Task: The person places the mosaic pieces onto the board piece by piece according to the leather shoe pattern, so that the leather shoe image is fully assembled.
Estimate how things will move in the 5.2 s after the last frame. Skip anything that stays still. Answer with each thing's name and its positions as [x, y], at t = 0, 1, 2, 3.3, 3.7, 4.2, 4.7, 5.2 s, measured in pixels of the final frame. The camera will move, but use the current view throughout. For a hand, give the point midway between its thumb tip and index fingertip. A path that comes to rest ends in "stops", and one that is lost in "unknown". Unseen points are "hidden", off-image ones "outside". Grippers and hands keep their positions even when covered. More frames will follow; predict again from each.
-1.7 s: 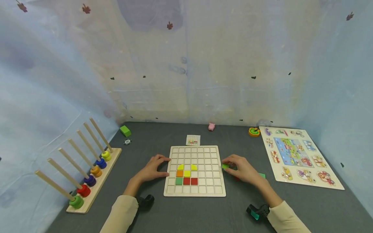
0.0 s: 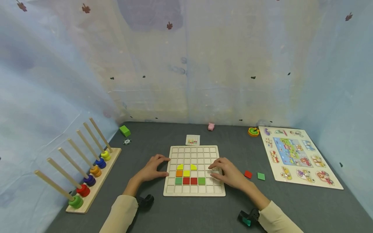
green square tile: [233, 171] [233, 171] [217, 175] [209, 181] stops
green square tile: [261, 176] [261, 176] [261, 176] [261, 176] [261, 176] [261, 176] [261, 176] [249, 171]
right hand: [208, 174] [225, 169] [213, 177] [210, 179] [227, 168] [249, 171] [256, 177] [245, 171]

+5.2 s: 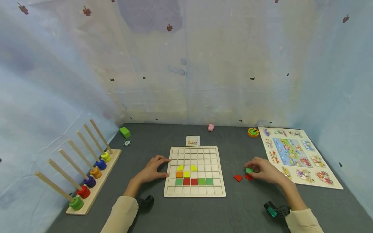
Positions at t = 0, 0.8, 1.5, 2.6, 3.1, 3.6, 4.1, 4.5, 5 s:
green square tile: [249, 171] [206, 173] [195, 175] stops
red square tile: [248, 177] [248, 177] [248, 177] [248, 177] [248, 177] [248, 177] [248, 177] [249, 174] [231, 167]
right hand: [245, 172] [203, 175] [193, 179] [209, 168] [226, 170] [235, 177] [239, 177] [247, 176] [229, 169]

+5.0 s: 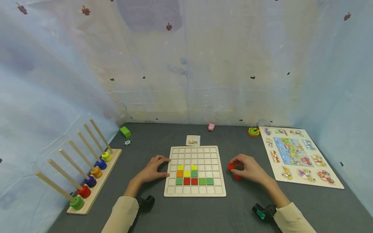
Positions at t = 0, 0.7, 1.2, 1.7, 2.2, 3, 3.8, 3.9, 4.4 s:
red square tile: [231, 167] [204, 175] stops
red triangular tile: [238, 178] [238, 178] [238, 178] [238, 178] [238, 178] [238, 177] [213, 172] [211, 173] hidden
right hand: [229, 169] [203, 177] [201, 177] [204, 172] [224, 170] [235, 178] [211, 172] [209, 171] unknown

